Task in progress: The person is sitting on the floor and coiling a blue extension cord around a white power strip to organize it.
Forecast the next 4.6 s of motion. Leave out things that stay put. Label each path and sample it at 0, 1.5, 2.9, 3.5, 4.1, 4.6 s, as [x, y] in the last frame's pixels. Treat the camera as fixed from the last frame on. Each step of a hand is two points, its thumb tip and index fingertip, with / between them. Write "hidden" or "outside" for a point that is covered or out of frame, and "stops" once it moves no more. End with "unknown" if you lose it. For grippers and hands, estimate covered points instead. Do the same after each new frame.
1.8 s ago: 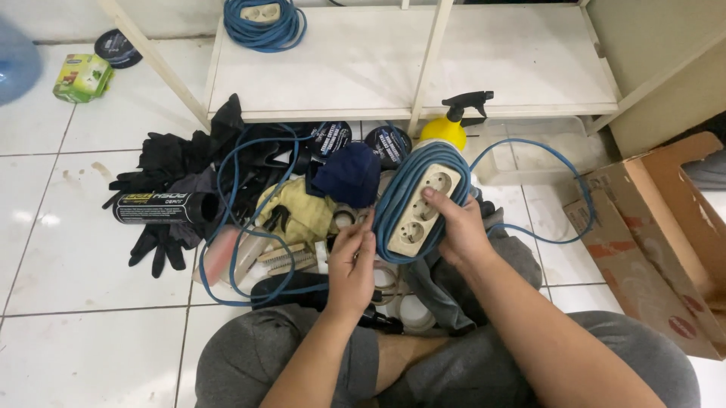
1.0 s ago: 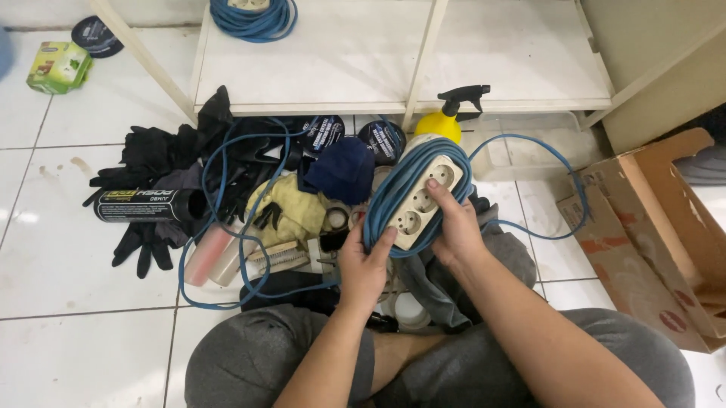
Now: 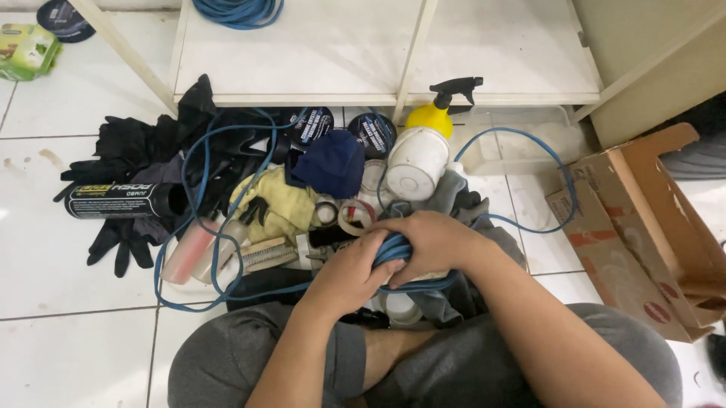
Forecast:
white power strip with blue cord: [411, 261] [429, 200] [424, 198] [421, 201] [412, 208] [403, 214]
left hand: [398, 260]/[388, 232] [353, 227]/[363, 241] [170, 270]/[162, 281] [163, 263]/[160, 281] unknown
right hand: [385, 289]/[372, 229] [424, 170]/[433, 166] [430, 177]/[433, 163] [422, 179]/[428, 167] [396, 188]/[412, 177] [385, 199]/[400, 183]

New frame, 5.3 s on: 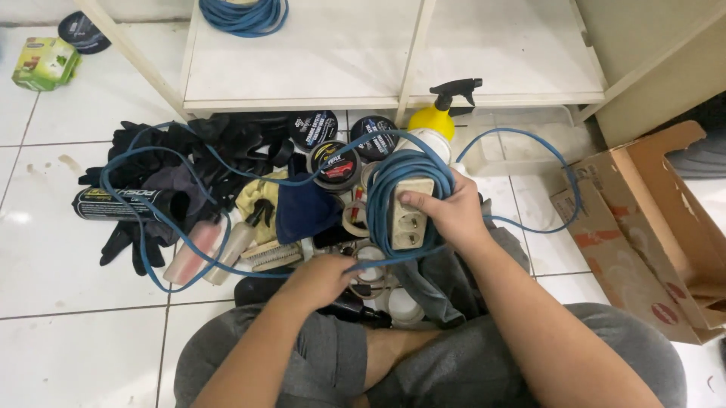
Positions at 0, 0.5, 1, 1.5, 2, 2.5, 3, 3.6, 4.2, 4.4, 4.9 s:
white power strip with blue cord: [411, 210] [417, 200] [414, 203] [415, 211] [403, 216] [395, 264] [402, 236] [401, 241] [405, 230] stops
left hand: [355, 276]/[358, 272] [81, 234]/[83, 226] [27, 290]/[19, 286] [360, 279]/[353, 268] [212, 261]/[204, 233] [388, 214]/[354, 216] [341, 251]/[351, 248] [350, 228]/[355, 200] [414, 255]/[383, 216] [412, 247]/[377, 218] [404, 227]/[374, 208]
right hand: [394, 197]/[412, 177] [412, 167]/[418, 165] [405, 166]/[412, 167] [401, 183]/[409, 177] [385, 201]/[397, 183] [373, 277]/[380, 236] [382, 246]/[396, 203] [380, 239]/[393, 201] [387, 212]/[401, 197] [387, 213]/[402, 194] [391, 203]/[406, 192]

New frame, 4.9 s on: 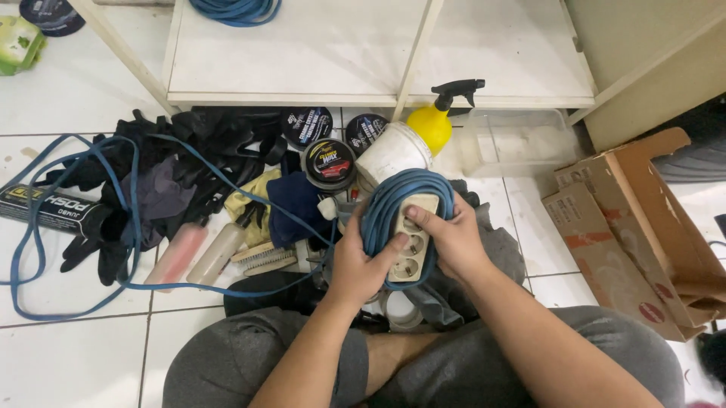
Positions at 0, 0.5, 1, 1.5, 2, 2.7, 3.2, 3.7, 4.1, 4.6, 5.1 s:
white power strip with blue cord: [410, 231] [396, 238] [393, 243] [392, 264] [386, 256] [389, 265] [388, 255] [407, 224] [407, 219] [395, 219] [377, 216]
left hand: [410, 230]/[376, 209] [400, 239]/[382, 219] [397, 245]/[384, 226] [397, 269]/[389, 242] [389, 251]/[376, 241] [393, 269]/[382, 247] [395, 253]/[375, 235] [387, 238]/[367, 223] [396, 244]/[356, 210] [359, 226]/[342, 214] [338, 220]/[318, 210]
right hand: [396, 205]/[410, 193] [389, 211]/[400, 203] [391, 220]/[399, 202] [391, 239]/[400, 236] [395, 228]/[396, 218] [391, 234]/[396, 222] [397, 213]/[398, 214] [430, 184]/[428, 193] [438, 179]/[434, 190] [440, 185]/[429, 192] [426, 189]/[411, 188]

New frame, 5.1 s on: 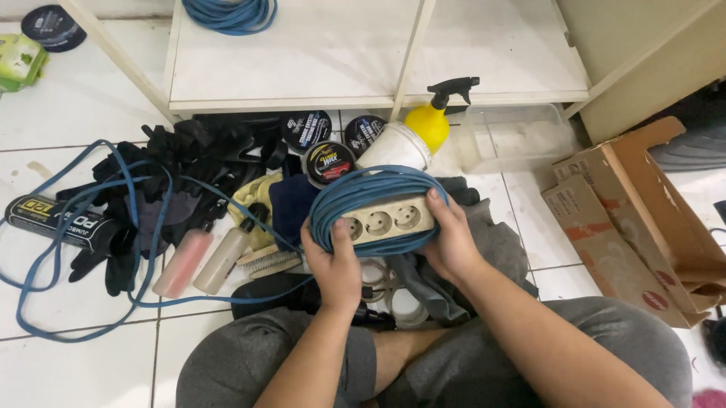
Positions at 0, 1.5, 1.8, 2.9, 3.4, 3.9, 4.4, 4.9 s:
white power strip with blue cord: [378, 215] [392, 237] [384, 238] [385, 241] [380, 243] [385, 246] [388, 248] [392, 250]
left hand: [340, 221]/[320, 213] [394, 236]/[349, 197] [389, 224]/[341, 203] [374, 221]/[359, 205] [371, 209]/[356, 208] [377, 215]/[361, 208] [383, 220]/[367, 210] [391, 230]/[374, 217]
right hand: [425, 187]/[410, 187] [384, 237]/[393, 202] [381, 235]/[391, 201] [377, 238]/[385, 204] [371, 233]/[379, 207] [377, 210]/[375, 219] [385, 202]/[378, 225] [392, 201]/[383, 227]

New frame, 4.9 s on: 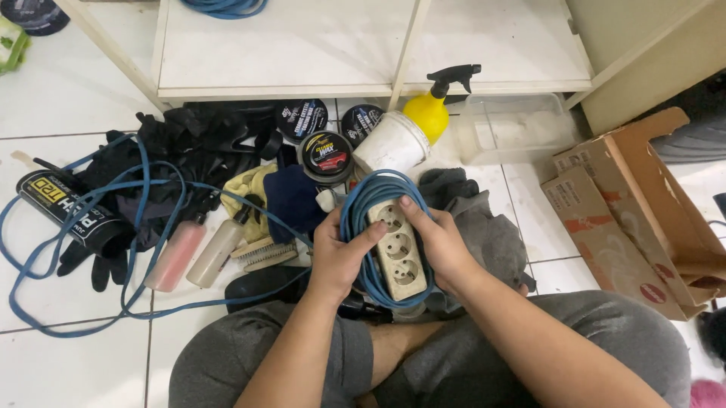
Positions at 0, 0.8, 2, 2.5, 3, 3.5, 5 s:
white power strip with blue cord: [391, 243] [386, 245] [397, 214] [390, 220] [381, 216] [395, 206] [361, 182]
left hand: [391, 221]/[373, 208] [381, 208]/[370, 212] [413, 226]/[393, 219] [410, 242]/[395, 224] [398, 237]/[385, 222] [407, 218]/[352, 190] [389, 211]/[368, 199]
right hand: [393, 192]/[382, 218] [372, 224]/[379, 229] [386, 181]/[394, 194] [379, 192]/[388, 205] [377, 210]/[375, 197] [384, 196]/[387, 197] [416, 191]/[379, 192]

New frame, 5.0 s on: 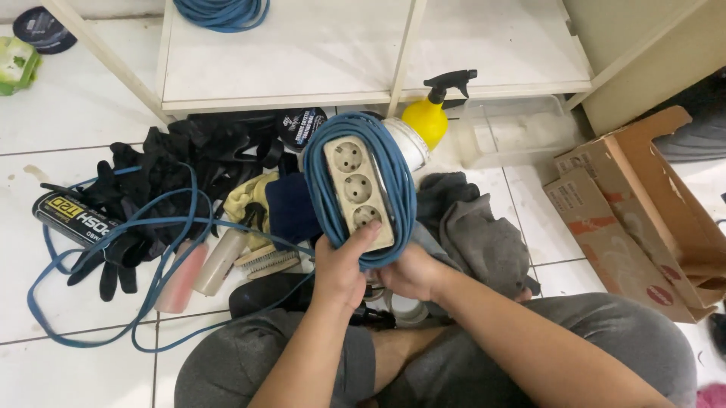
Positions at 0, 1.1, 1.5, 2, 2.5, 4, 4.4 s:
white power strip with blue cord: [358, 189] [299, 186] [287, 189] [208, 186] [228, 185] [262, 182] [285, 186]
left hand: [386, 218]/[367, 206] [327, 207]/[305, 198] [313, 204]/[292, 203] [232, 195]/[233, 202] [248, 191]/[248, 196] [290, 191]/[271, 195] [313, 194]/[288, 201]
right hand: [413, 197]/[378, 199] [434, 190]/[425, 159] [405, 204]/[403, 196] [394, 211]/[385, 218] [381, 236]/[370, 278] [526, 167]/[537, 144] [366, 267]/[361, 246]

